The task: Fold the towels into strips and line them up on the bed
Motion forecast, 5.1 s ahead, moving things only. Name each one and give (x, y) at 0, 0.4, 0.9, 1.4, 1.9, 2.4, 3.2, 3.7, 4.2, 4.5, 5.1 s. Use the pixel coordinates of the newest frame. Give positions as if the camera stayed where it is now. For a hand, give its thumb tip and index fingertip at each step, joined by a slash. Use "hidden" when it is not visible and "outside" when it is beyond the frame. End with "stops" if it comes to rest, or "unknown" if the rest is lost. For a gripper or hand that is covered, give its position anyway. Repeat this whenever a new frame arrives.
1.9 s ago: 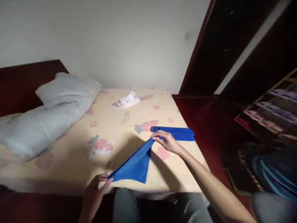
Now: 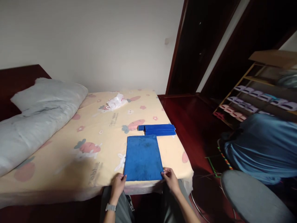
left hand: (127, 174)/(124, 179) (126, 178)/(125, 176) (126, 179)/(127, 176) (125, 174)/(126, 172) (127, 169)/(127, 169) (127, 167)/(127, 166) (126, 168)/(126, 168) (126, 169)/(126, 169) (127, 171)/(127, 168) (127, 171)/(128, 167) (145, 181)/(147, 170)
right hand: (163, 171)/(165, 170) (163, 177)/(163, 171) (163, 180)/(161, 173) (162, 170)/(160, 168) (163, 165)/(162, 165) (161, 165)/(162, 167) (162, 166)/(163, 168) (162, 167)/(163, 168) (162, 168)/(163, 168) (162, 168)/(164, 168) (146, 181)/(144, 169)

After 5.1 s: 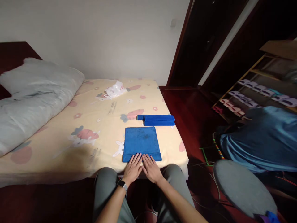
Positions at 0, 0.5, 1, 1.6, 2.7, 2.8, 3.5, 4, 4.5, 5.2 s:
left hand: (143, 167)/(145, 156) (135, 166)/(136, 155) (126, 157)/(127, 153) (123, 163)/(127, 156) (123, 159)/(126, 155) stops
right hand: (143, 166)/(142, 156) (149, 165)/(151, 155) (155, 158)/(157, 152) (162, 163)/(157, 154) (161, 160)/(157, 153) (162, 161)/(157, 154) (161, 160)/(157, 154) (161, 159)/(157, 153) stops

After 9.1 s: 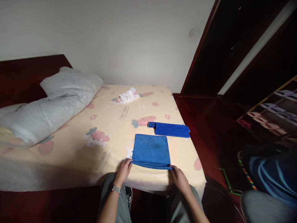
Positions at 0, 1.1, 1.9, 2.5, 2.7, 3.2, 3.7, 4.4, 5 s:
right hand: (172, 169)/(170, 166) (172, 169)/(169, 166) (172, 170)/(168, 166) (172, 169)/(170, 166) (172, 169)/(169, 166) (172, 169)/(169, 166) (172, 169)/(170, 166) (172, 168)/(170, 166) (171, 163)/(169, 161)

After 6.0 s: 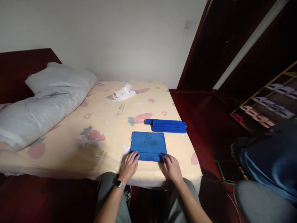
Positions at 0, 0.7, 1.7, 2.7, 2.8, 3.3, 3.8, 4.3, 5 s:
blue square towel: (148, 147) (148, 146) (148, 145) (147, 142) (147, 142) (148, 142) (148, 140) (148, 147) (148, 145)
left hand: (137, 162)/(141, 154) (140, 162)/(143, 155) (135, 157)/(136, 152) (131, 147)/(130, 143) (131, 146)/(131, 143) (134, 151)/(137, 146) (132, 147)/(133, 143) stops
right hand: (164, 161)/(162, 156) (162, 163)/(157, 155) (165, 160)/(161, 153) (165, 147)/(164, 146) (164, 146)/(164, 146) (164, 153)/(161, 147) (166, 149)/(164, 145) (166, 149)/(166, 146) (165, 150)/(163, 145)

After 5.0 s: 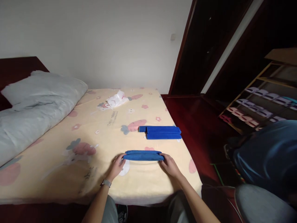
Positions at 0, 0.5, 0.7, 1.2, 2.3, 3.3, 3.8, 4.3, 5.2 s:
blue square towel: (143, 155) (144, 149) stops
left hand: (124, 159)/(126, 154) (131, 148)/(133, 143) (143, 154)/(146, 146) (134, 158)/(133, 148) (122, 175)/(120, 166) stops
right hand: (162, 160)/(160, 154) (159, 147)/(157, 142) (146, 154)/(144, 145) (158, 155)/(157, 146) (181, 176)/(184, 167) (184, 176)/(185, 169) (185, 176)/(185, 168) (191, 177)/(192, 170) (160, 145)/(160, 147)

